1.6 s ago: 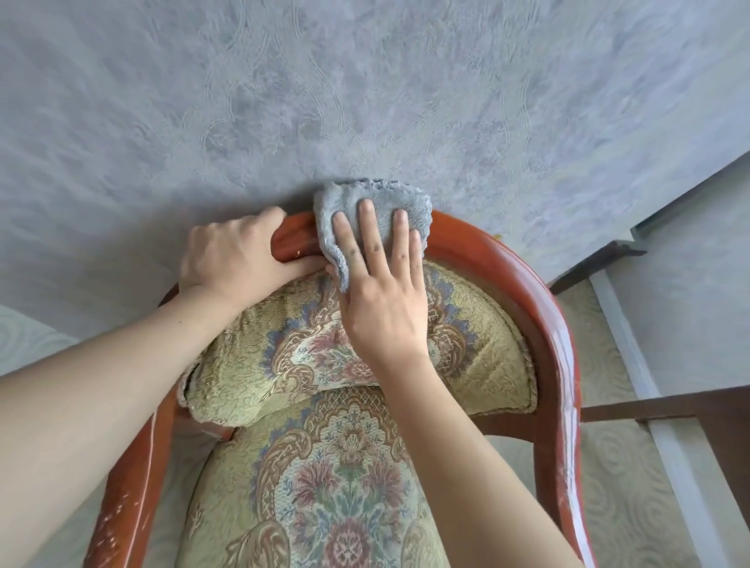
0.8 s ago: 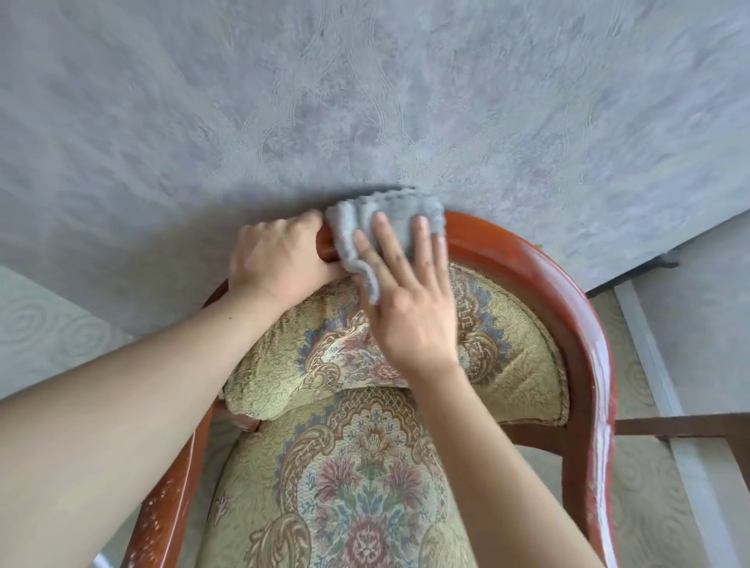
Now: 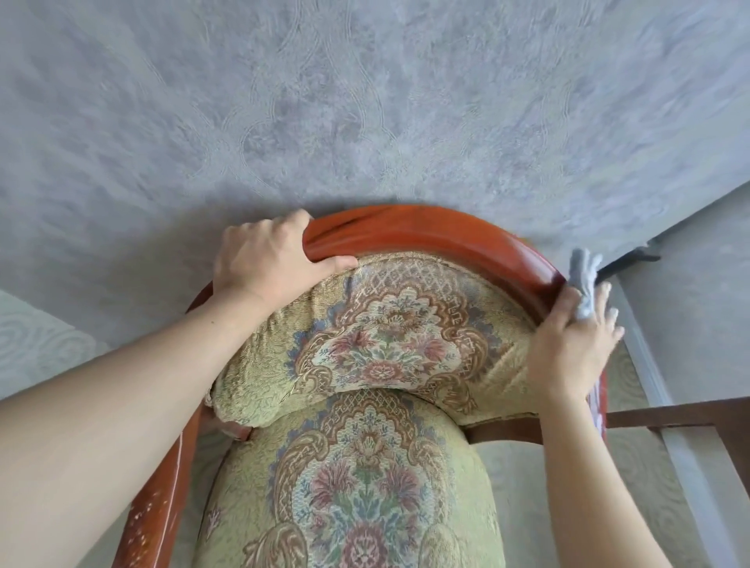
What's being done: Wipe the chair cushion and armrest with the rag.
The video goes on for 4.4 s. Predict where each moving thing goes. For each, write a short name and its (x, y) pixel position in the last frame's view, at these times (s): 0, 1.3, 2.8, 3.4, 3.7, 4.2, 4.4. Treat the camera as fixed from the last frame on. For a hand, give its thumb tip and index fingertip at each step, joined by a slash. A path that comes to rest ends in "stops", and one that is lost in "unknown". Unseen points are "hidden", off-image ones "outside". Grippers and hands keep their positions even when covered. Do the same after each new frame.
gray rag: (585, 281) (487, 231) (302, 216) (181, 410) (126, 564) (115, 543) (147, 408)
left hand: (359, 257)/(305, 232) (359, 258)/(304, 236) outside outside outside outside outside
right hand: (575, 292)/(592, 275) (469, 271)/(481, 235) (278, 250)/(287, 210) (203, 387)/(203, 415) outside outside/(95, 547) (153, 460)/(128, 408)

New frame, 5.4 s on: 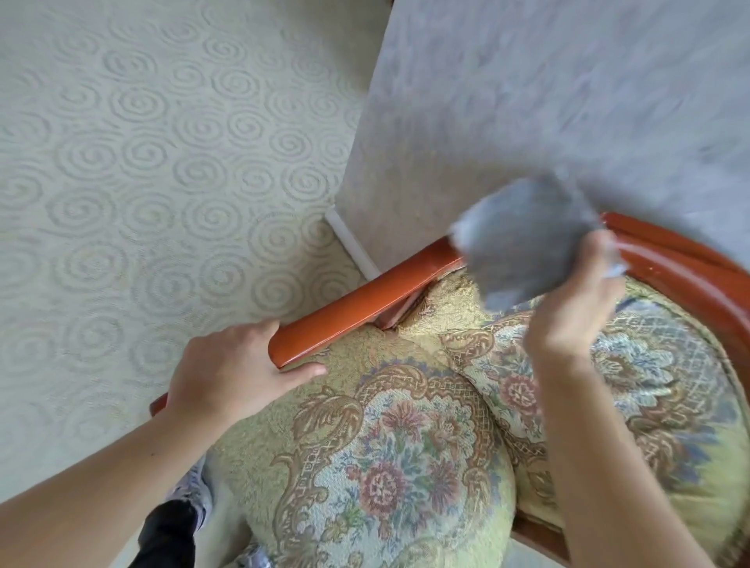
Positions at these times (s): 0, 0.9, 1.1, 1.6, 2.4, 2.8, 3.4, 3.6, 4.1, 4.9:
gray rag: (530, 238) (529, 216) (720, 224) (486, 232) (420, 260) (595, 203) (657, 207) (622, 214) (657, 221) (711, 247)
left hand: (332, 364)/(283, 354) (425, 312)/(382, 288) (423, 305)/(381, 293) (418, 301)/(384, 290) (394, 297)/(377, 300) (418, 302)/(384, 291) (423, 304)/(386, 294) (428, 305)/(390, 296) (425, 304)/(383, 303) (423, 301)/(390, 297)
right hand: (592, 231)/(559, 240) (568, 211)/(541, 231) outside/(744, 225) (448, 250)/(447, 225) (397, 291)/(390, 261) (560, 214)/(577, 188) (636, 202)/(634, 189) (583, 215)/(602, 194) (608, 231)/(647, 206) (660, 246)/(696, 231)

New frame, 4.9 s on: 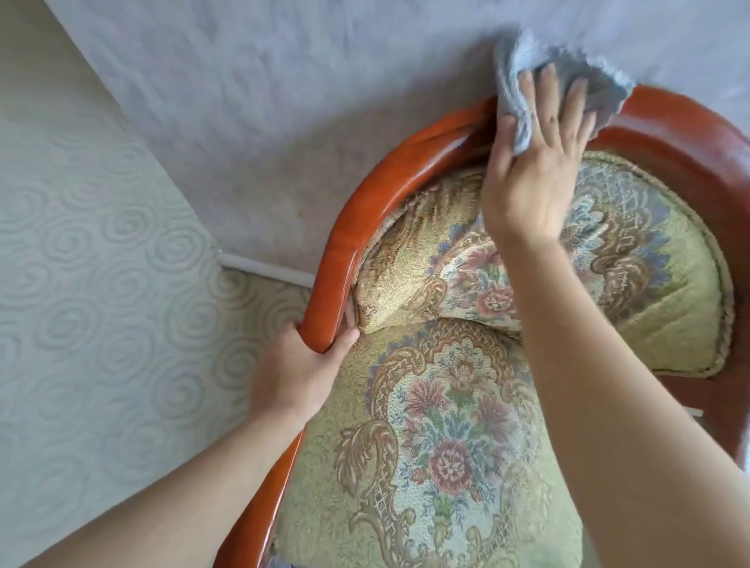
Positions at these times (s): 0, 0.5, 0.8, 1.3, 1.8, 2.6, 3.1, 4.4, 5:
gray rag: (559, 84) (468, 127) (415, 169) (509, 103) (339, 253) outside outside outside outside
left hand: (355, 324)/(324, 342) (353, 324)/(320, 345) (352, 324)/(314, 347) (354, 322)/(318, 342) (338, 334)/(312, 350) (600, 163)/(557, 91) outside outside (749, 301)/outside
right hand: (516, 117)/(536, 74) (443, 170)/(446, 123) (389, 220)/(388, 175) (476, 152)/(488, 98) (333, 303)/(316, 264) outside/(744, 213) outside outside outside

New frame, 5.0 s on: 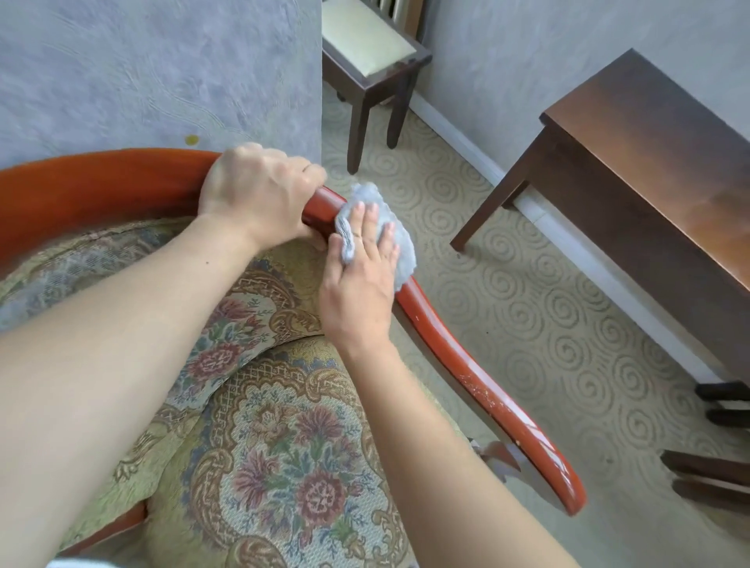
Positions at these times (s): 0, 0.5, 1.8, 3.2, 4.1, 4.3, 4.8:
gray rag: (375, 234) (455, 328) (566, 461) (577, 470) (493, 393) (429, 303) (455, 344)
left hand: (324, 233)/(299, 191) (361, 284)/(357, 208) (435, 362)/(417, 305) (429, 359)/(411, 306) (400, 333)/(417, 267) (404, 280)/(389, 270) (408, 311)/(395, 266)
right hand: (337, 237)/(362, 204) (446, 333)/(431, 320) (522, 476)/(554, 448) (551, 478)/(580, 455) (447, 390)/(475, 363) (398, 289)/(418, 264) (419, 335)/(442, 312)

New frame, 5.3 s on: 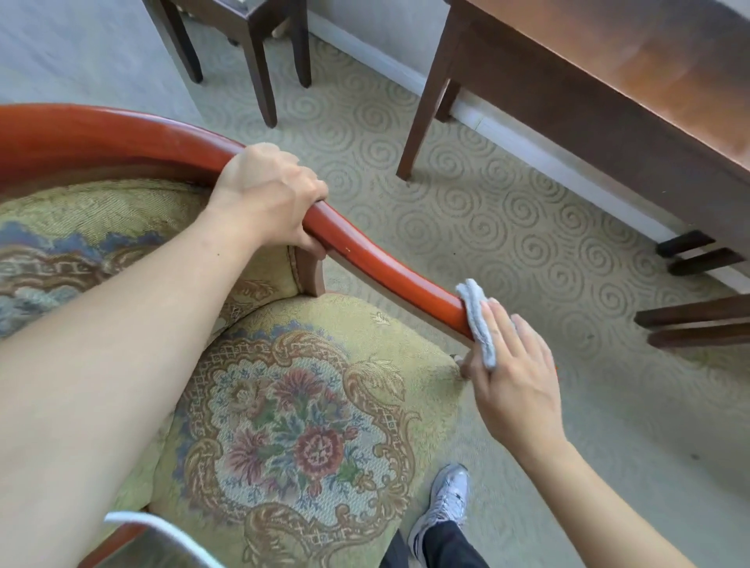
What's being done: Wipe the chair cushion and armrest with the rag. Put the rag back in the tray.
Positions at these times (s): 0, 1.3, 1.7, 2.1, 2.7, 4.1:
gray rag: (477, 322) outside outside outside outside outside
left hand: (336, 256)/(307, 205) outside outside outside outside outside
right hand: (480, 350)/(489, 306) outside outside outside outside outside

